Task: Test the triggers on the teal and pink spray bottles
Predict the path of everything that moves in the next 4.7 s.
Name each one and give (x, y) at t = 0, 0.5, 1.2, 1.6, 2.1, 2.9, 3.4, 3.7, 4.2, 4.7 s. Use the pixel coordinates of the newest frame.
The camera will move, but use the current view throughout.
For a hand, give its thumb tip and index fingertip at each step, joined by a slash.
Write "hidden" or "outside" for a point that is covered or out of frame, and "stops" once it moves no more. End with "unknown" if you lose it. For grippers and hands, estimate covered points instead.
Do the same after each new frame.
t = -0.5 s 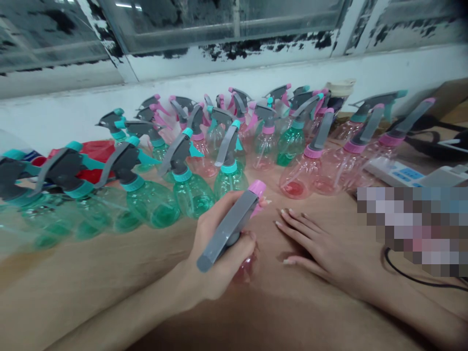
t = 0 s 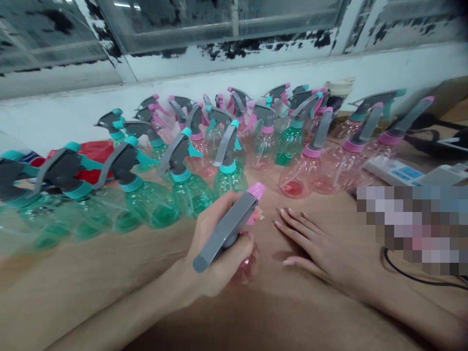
pink spray bottle with grey head: (235, 237) (235, 235) (235, 233) (235, 234) (236, 234) (274, 229) (284, 200) (277, 181) (268, 168) (269, 166)

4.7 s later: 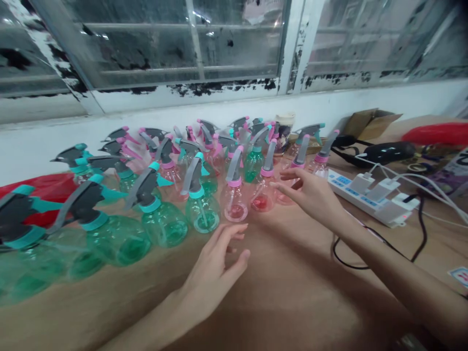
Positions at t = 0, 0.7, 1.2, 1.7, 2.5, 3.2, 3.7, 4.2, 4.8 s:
pink spray bottle with reddish base: (266, 180) (272, 187) (248, 241) (198, 272) (197, 267) stops
left hand: (243, 251)/(249, 232) (254, 250)/(257, 243) (260, 250)/(246, 210) (208, 254)/(209, 240) (208, 253)/(201, 256) (209, 250)/(211, 243) (211, 253)/(209, 249) unknown
right hand: (274, 185)/(278, 177) (266, 196)/(274, 181) (241, 269)/(251, 240) (203, 318)/(221, 266) (250, 259)/(242, 242) (252, 266)/(243, 241) (252, 267)/(242, 241) (252, 267)/(243, 244) (253, 266)/(244, 244)

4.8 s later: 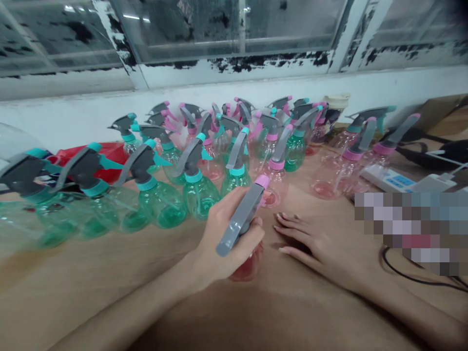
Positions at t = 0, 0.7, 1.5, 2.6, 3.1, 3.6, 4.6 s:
left hand: (258, 221)/(265, 216) (259, 220)/(257, 221) (258, 220)/(265, 214) (261, 226)/(254, 225) (256, 224)/(259, 220) (256, 228)/(261, 220) (256, 226)/(257, 225)

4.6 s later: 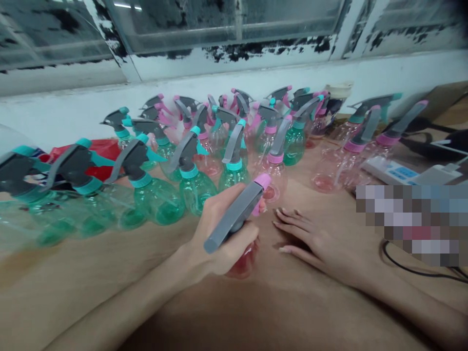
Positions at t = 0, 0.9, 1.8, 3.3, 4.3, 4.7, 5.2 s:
pink spray bottle with reddish base: (240, 228) (273, 230) (321, 178) (309, 161) stops
pink spray bottle with grey head: (347, 156) (347, 156) (347, 156) (350, 161) (247, 225) (240, 226) (240, 228)
left hand: (252, 223)/(254, 222) (289, 220)/(295, 206) (302, 227)/(297, 193) (309, 222)/(315, 215) (259, 217)/(264, 198) (250, 225)/(253, 216) (249, 225)/(250, 222)

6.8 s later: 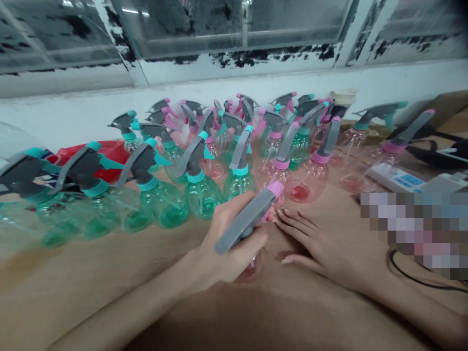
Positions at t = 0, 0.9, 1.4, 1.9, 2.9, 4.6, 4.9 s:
left hand: (263, 226)/(270, 228) (259, 227)/(269, 217) (261, 223)/(265, 214) (257, 223)/(263, 217) (258, 226)/(266, 210) (258, 226)/(257, 217) unknown

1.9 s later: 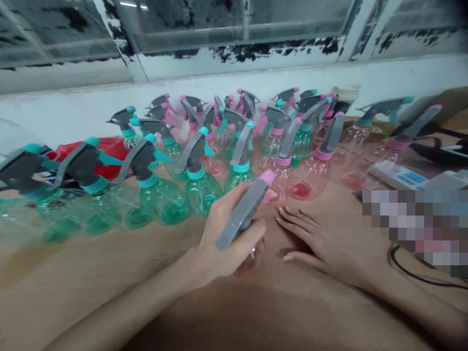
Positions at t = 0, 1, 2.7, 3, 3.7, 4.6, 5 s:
pink spray bottle with grey head: (246, 224) (247, 224) (246, 223) (246, 224) (246, 225) (338, 245) (387, 223)
right hand: (285, 254)/(277, 218) (286, 255)/(277, 218) (286, 254)/(276, 218) (286, 254)/(277, 218) (286, 254)/(277, 219) (320, 293)/(335, 220) (384, 245)/(380, 221)

